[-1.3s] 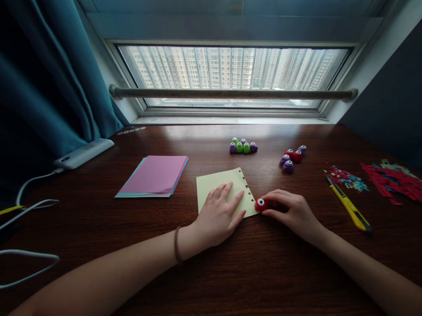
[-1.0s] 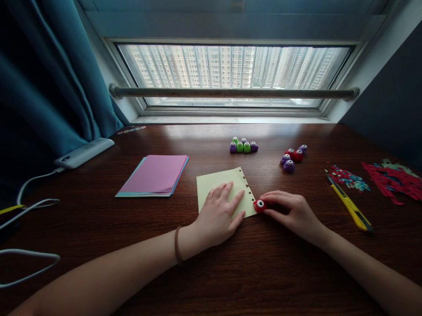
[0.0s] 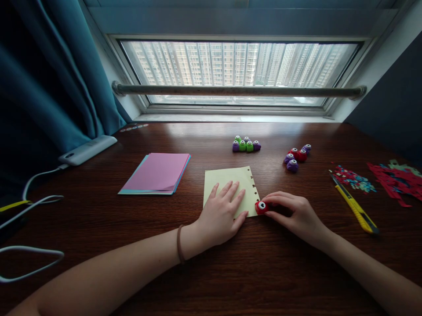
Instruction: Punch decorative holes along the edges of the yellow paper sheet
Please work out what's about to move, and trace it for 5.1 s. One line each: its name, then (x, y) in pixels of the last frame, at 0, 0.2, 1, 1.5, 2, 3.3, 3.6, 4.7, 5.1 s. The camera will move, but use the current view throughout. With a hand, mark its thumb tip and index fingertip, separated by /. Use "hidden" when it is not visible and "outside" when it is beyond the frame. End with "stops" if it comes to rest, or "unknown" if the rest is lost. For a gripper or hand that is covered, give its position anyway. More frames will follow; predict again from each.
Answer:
red craft punch: (261, 208) (261, 207) (264, 209) (261, 207) hidden hidden hidden (260, 206) (261, 200)
right hand: (268, 213)/(262, 205) (268, 213)/(262, 204) (261, 199)/(255, 183) (260, 195)/(256, 183) (258, 204)/(254, 186) (261, 205)/(255, 188) (259, 204)/(253, 191) (259, 201)/(255, 188) (260, 206)/(258, 200)

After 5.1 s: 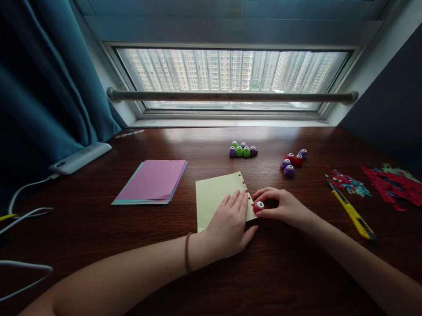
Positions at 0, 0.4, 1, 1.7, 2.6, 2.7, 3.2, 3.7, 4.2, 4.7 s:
yellow paper sheet: (223, 200) (227, 199) (227, 198) (230, 198) (230, 198) (230, 198) (230, 198) (227, 217) (234, 228) (236, 232)
red craft punch: (258, 208) (262, 206) (266, 190) (280, 174) (276, 174) stops
tiny yellow paper cutout: hidden hidden (270, 210) (270, 210) (315, 162) (326, 160) (323, 159) hidden hidden hidden
left hand: (257, 228)/(250, 197) (250, 223)/(252, 200) (248, 222)/(251, 200) (255, 228)/(264, 216) (257, 226)/(257, 206) (256, 225)/(255, 207) (256, 227)/(255, 209) (245, 222)/(243, 215) (252, 226)/(242, 210) (257, 242)/(252, 234)
right hand: (257, 214)/(255, 207) (264, 214)/(258, 205) (267, 193)/(264, 190) (280, 176)/(280, 170) (317, 164)/(317, 162) (328, 162)/(328, 161) (326, 159)/(327, 159) (279, 180)/(280, 181) (275, 184)/(275, 186) (271, 186)/(268, 182)

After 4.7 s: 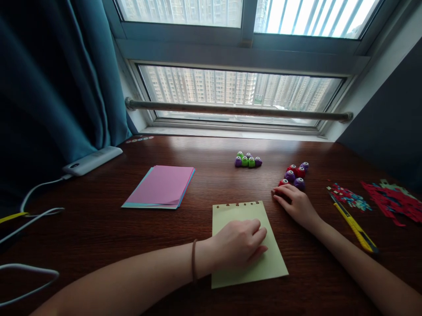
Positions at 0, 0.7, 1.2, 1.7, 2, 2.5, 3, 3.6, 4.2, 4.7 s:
purple craft punch: (258, 162) (258, 162) (259, 161) (277, 194) (275, 200) (274, 202) (273, 202) (274, 202) (270, 206) (268, 209)
left hand: (265, 250)/(259, 242) (263, 249)/(258, 243) (262, 250)/(257, 243) (250, 219)/(238, 203) (246, 213)/(237, 203) (245, 202)/(240, 203) (245, 202)/(240, 203) (244, 202)/(240, 203) (244, 202)/(240, 202) (245, 206)/(241, 205)
right hand: (276, 196)/(273, 191) (281, 182)/(278, 180) (259, 164)/(255, 159) (277, 199)/(276, 189) (273, 205)/(273, 196) (273, 208)/(273, 199) (273, 208)/(271, 200) (273, 208)/(272, 199) (272, 211)/(268, 200) (271, 213)/(266, 204)

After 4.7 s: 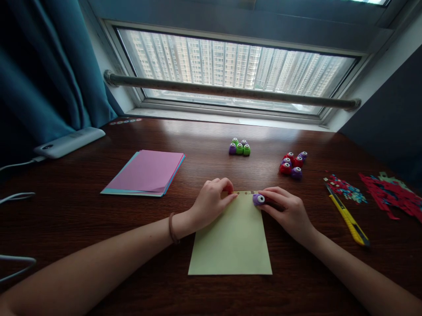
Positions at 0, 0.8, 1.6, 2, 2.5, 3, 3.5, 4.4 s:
left hand: (236, 195)/(231, 195) (236, 197)/(231, 196) (254, 220)/(264, 196) (255, 220)/(263, 197) (256, 221)/(261, 188) (259, 226)/(262, 188) (258, 226)/(263, 197) (259, 222)/(257, 202)
right hand: (262, 204)/(258, 195) (260, 207)/(256, 196) (259, 207)/(258, 195) (259, 203)/(258, 190) (263, 191)/(261, 178) (261, 205)/(258, 185) (260, 179)/(257, 174) (247, 172)/(247, 167)

